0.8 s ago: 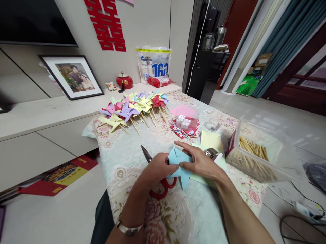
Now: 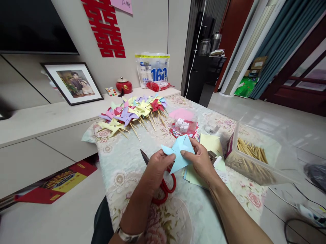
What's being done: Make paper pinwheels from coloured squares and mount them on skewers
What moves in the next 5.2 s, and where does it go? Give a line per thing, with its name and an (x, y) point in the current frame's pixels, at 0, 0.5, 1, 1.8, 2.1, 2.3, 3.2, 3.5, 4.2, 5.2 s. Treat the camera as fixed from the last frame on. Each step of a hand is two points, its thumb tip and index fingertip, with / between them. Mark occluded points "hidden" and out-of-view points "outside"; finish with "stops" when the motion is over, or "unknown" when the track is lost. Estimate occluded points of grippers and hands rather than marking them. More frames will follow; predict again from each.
light blue paper pinwheel: (179, 152) (176, 154) (168, 152) (169, 154) (170, 154) (170, 155) (171, 157) (171, 157) (178, 164) (178, 162)
left hand: (178, 155)/(178, 153) (176, 154)/(176, 151) (168, 150)/(169, 147) (172, 154)/(170, 153) (174, 155)/(172, 154) (175, 156)/(173, 155) (177, 158)/(174, 156) (177, 158)/(174, 158) (180, 166)/(178, 165) (178, 160)/(177, 159)
right hand: (182, 151)/(181, 139) (177, 153)/(177, 141) (179, 154)/(175, 148) (175, 160)/(174, 161) (176, 158)/(176, 162) (177, 158)/(177, 162) (178, 159)/(177, 162) (178, 159)/(177, 162) (179, 161)/(177, 140) (182, 164)/(176, 141)

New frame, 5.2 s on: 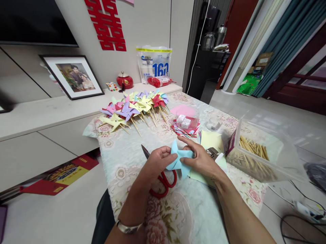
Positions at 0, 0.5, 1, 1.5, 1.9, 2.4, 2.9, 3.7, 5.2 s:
light blue paper pinwheel: (179, 158) (178, 150) (176, 152) (177, 153) (177, 154) (177, 152) (172, 151) (167, 149) (170, 151)
left hand: (179, 155)/(178, 155) (179, 154)/(175, 153) (177, 152)/(172, 154) (178, 153)/(173, 155) (178, 154)/(172, 156) (180, 153)/(178, 148) (176, 150)/(175, 146) (170, 148)/(169, 146) (175, 151)/(172, 151)
right hand: (183, 160)/(177, 137) (180, 151)/(182, 132) (181, 150)/(179, 136) (179, 151)/(179, 137) (179, 153)/(178, 136) (178, 151)/(179, 142) (180, 148)/(179, 137) (176, 156)/(174, 156) (175, 156)/(175, 159)

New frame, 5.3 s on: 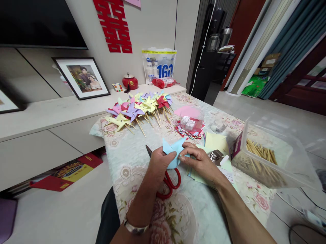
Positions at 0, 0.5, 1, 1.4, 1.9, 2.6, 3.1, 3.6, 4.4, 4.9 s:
left hand: (179, 152)/(176, 152) (179, 153)/(176, 153) (179, 153)/(177, 152) (178, 153)/(176, 152) (180, 153)/(175, 154) (181, 156)/(177, 157) stops
right hand: (179, 158)/(179, 161) (179, 160)/(179, 164) (179, 163)/(178, 166) (181, 159)/(179, 162) (180, 158)/(182, 161) (183, 159)/(184, 160) (182, 159)/(183, 161) (182, 158)/(184, 161) (185, 158)/(186, 160) (185, 153)/(187, 155)

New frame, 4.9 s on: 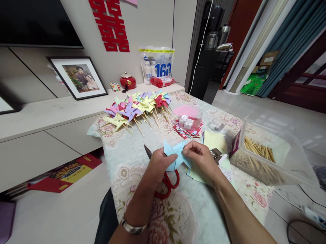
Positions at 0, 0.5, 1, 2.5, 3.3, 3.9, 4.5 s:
right hand: (183, 153)/(185, 154) (181, 156)/(185, 132) (181, 155)/(185, 132) (213, 158)/(212, 161) (214, 152)/(210, 157) (215, 153)/(210, 156) (212, 149)/(210, 154)

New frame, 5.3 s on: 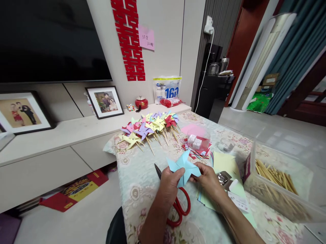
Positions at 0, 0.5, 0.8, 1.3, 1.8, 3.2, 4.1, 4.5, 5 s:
small metal thumbtack: hidden hidden hidden (197, 166) (190, 173) stops
right hand: (192, 174)/(191, 175) (193, 175)/(191, 177) (193, 173)/(192, 175) (199, 166)/(198, 171) (191, 170)/(190, 175) (191, 169)/(192, 175) stops

